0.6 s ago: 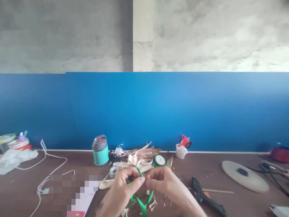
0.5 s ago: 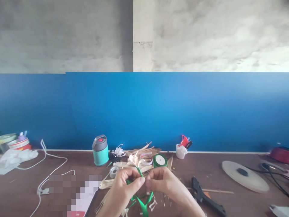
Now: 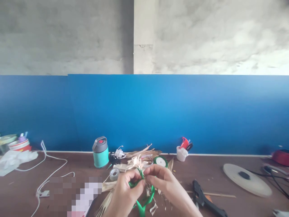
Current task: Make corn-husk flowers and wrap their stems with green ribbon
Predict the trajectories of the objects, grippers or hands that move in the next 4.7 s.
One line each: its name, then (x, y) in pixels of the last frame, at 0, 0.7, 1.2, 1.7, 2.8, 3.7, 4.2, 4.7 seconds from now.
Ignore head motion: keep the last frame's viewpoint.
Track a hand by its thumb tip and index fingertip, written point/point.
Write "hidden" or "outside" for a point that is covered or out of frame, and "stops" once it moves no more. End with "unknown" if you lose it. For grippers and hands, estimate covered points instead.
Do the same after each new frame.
corn-husk flower on wire stem: (139, 168) (131, 163) (133, 164) (136, 168) (141, 172) (139, 166) stops
corn-husk flower with short stem: hidden hidden hidden hidden (147, 173) (152, 168) (156, 173) (156, 168)
green satin ribbon strip: (142, 208) (143, 211) (141, 212) (141, 215) (139, 212) (142, 214) stops
left hand: (145, 178)/(142, 186) (136, 171)/(131, 179) (137, 175)/(132, 180) (142, 180)/(136, 183) (144, 190)/(141, 191) (145, 181)/(144, 188) (145, 180)/(146, 188) (147, 184)/(144, 190)
right hand: (145, 178)/(145, 177) (147, 179)/(144, 181) (150, 197)/(145, 200) (153, 178)/(149, 179) (150, 191)/(149, 185) (148, 176)/(149, 185) (150, 172)/(150, 183) (147, 171)/(149, 180)

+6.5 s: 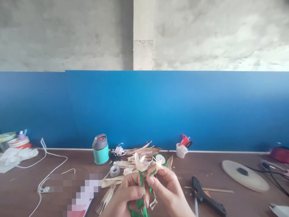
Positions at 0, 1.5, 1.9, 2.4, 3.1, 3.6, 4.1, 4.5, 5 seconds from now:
corn-husk flower on wire stem: (140, 168) (138, 168) (137, 165) (137, 164) (139, 162) (141, 165) (140, 164) (141, 166) (138, 164)
corn-husk flower with short stem: (157, 167) (160, 167) (162, 161) (159, 161) (157, 163) (153, 161) stops
green satin ribbon strip: (143, 212) (143, 207) (144, 209) (141, 206) (141, 207) (142, 209) (140, 205) stops
left hand: (144, 189)/(145, 196) (149, 184)/(144, 190) (147, 179)/(144, 186) (147, 175)/(144, 181) (148, 175)/(144, 186) (149, 180)/(145, 190) (150, 179)/(151, 182) (149, 182)/(151, 188) (148, 176)/(139, 186)
right hand: (151, 178)/(149, 178) (147, 173)/(148, 182) (151, 170)/(154, 179) (147, 169)/(151, 179) (149, 171)/(148, 174) (149, 174)/(152, 181) (148, 169)/(154, 182) (149, 172)/(153, 184) (150, 171)/(154, 181)

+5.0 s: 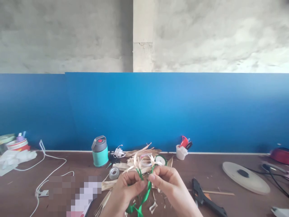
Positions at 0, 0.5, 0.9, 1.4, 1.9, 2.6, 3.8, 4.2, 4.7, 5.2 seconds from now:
corn-husk flower on wire stem: (137, 166) (137, 166) (136, 166) (134, 162) (133, 160) (137, 164) (132, 161) (134, 162) (137, 163) (138, 164)
corn-husk flower with short stem: (153, 163) (148, 163) (149, 164) (144, 160) (142, 157) (147, 165) (143, 159) (142, 159) (146, 165) (147, 173)
left hand: (147, 179)/(138, 189) (147, 179)/(139, 190) (146, 177)/(138, 189) (144, 174)/(136, 186) (142, 170)/(138, 181) (145, 175)/(138, 188) (142, 170)/(141, 178) (142, 171)/(142, 179) (147, 174)/(141, 186) (146, 175)/(142, 187)
right hand: (149, 173)/(154, 184) (145, 173)/(149, 183) (146, 174)/(148, 183) (145, 171)/(142, 168) (139, 176)/(141, 180) (144, 172)/(145, 178) (138, 176)/(141, 172) (139, 177)/(141, 172) (144, 175)/(146, 176) (145, 176)/(147, 181)

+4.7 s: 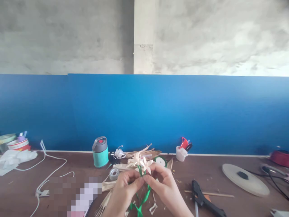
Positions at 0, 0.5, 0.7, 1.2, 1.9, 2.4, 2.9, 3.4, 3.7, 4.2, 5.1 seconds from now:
corn-husk flower on wire stem: (138, 164) (139, 164) (139, 164) (139, 165) (133, 162) (132, 161) (134, 161) (139, 164) (140, 167) (140, 165) (137, 164)
corn-husk flower with short stem: (146, 166) (148, 174) (150, 174) (147, 168) (139, 161) (138, 158) (141, 158) (147, 164) (147, 167) (149, 167) (143, 163)
green satin ribbon strip: (140, 209) (139, 209) (139, 209) (139, 211) (142, 210) (142, 210) (142, 210) (143, 212) (145, 211) (145, 210) (142, 210)
left hand: (147, 175)/(142, 187) (147, 176)/(142, 188) (147, 176)/(141, 189) (147, 175)/(141, 187) (142, 171)/(137, 181) (141, 168)/(136, 179) (141, 169)/(139, 180) (146, 174)/(138, 187) (147, 180)/(140, 190) (146, 180)/(142, 189) (145, 176)/(142, 186)
right hand: (145, 176)/(147, 177) (146, 176)/(147, 182) (145, 176)/(148, 185) (146, 176)/(146, 179) (142, 181)/(145, 175) (143, 179)/(144, 187) (145, 180)/(144, 189) (145, 171)/(147, 175) (145, 179)/(149, 179) (147, 181)/(149, 180) (145, 176)/(146, 181)

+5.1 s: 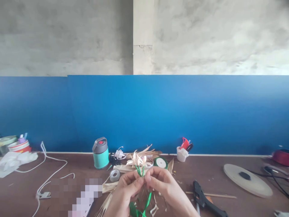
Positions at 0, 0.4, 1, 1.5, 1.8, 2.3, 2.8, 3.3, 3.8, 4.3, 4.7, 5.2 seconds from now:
corn-husk flower on wire stem: (137, 165) (136, 165) (134, 164) (133, 164) (135, 167) (134, 165) (135, 163) (135, 163) (132, 163) (133, 164) (137, 170) (136, 176)
corn-husk flower with short stem: (144, 165) (145, 165) (145, 165) (142, 163) (144, 165) (142, 166) (144, 164) (141, 165) (135, 172) (129, 165) (139, 165) (140, 172)
green satin ribbon strip: (143, 212) (141, 211) (140, 209) (143, 210) (143, 210) (143, 210) (140, 207) (134, 211) (134, 212) (132, 211) (130, 211) (128, 211)
left hand: (145, 177)/(142, 188) (145, 176)/(145, 187) (143, 176)/(143, 184) (141, 175)/(140, 183) (147, 178)/(146, 183) (144, 173)/(140, 182) (140, 174)/(138, 178) (141, 174)/(139, 176) (141, 173)/(140, 176) (140, 174)/(137, 180) (145, 183)/(140, 190) (146, 192)/(142, 196)
right hand: (145, 178)/(146, 182) (143, 186)/(143, 189) (141, 184)/(144, 187) (141, 178)/(143, 187) (143, 181)/(145, 188) (143, 177)/(145, 182) (142, 178)/(145, 183) (141, 174)/(143, 181) (139, 175)/(140, 185) (138, 176)/(140, 184) (144, 189)/(141, 193) unknown

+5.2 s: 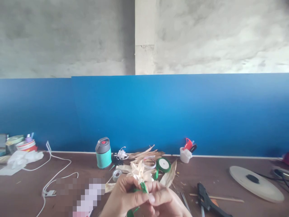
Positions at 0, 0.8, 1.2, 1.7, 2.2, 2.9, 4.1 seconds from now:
corn-husk flower on wire stem: (139, 177) (136, 167) (137, 166) (136, 165) (135, 164) (135, 163) (140, 164)
corn-husk flower with short stem: (143, 173) (135, 163) (135, 162) (133, 162) (134, 161) (137, 159) (144, 160)
green satin ribbon strip: (131, 212) (133, 211) (134, 211) (136, 212) (138, 207) (141, 209) (138, 211)
left hand: (149, 193)/(146, 198) (147, 179)/(142, 182) (145, 178)/(141, 179) (144, 176)/(140, 183) (143, 175)/(140, 181) unknown

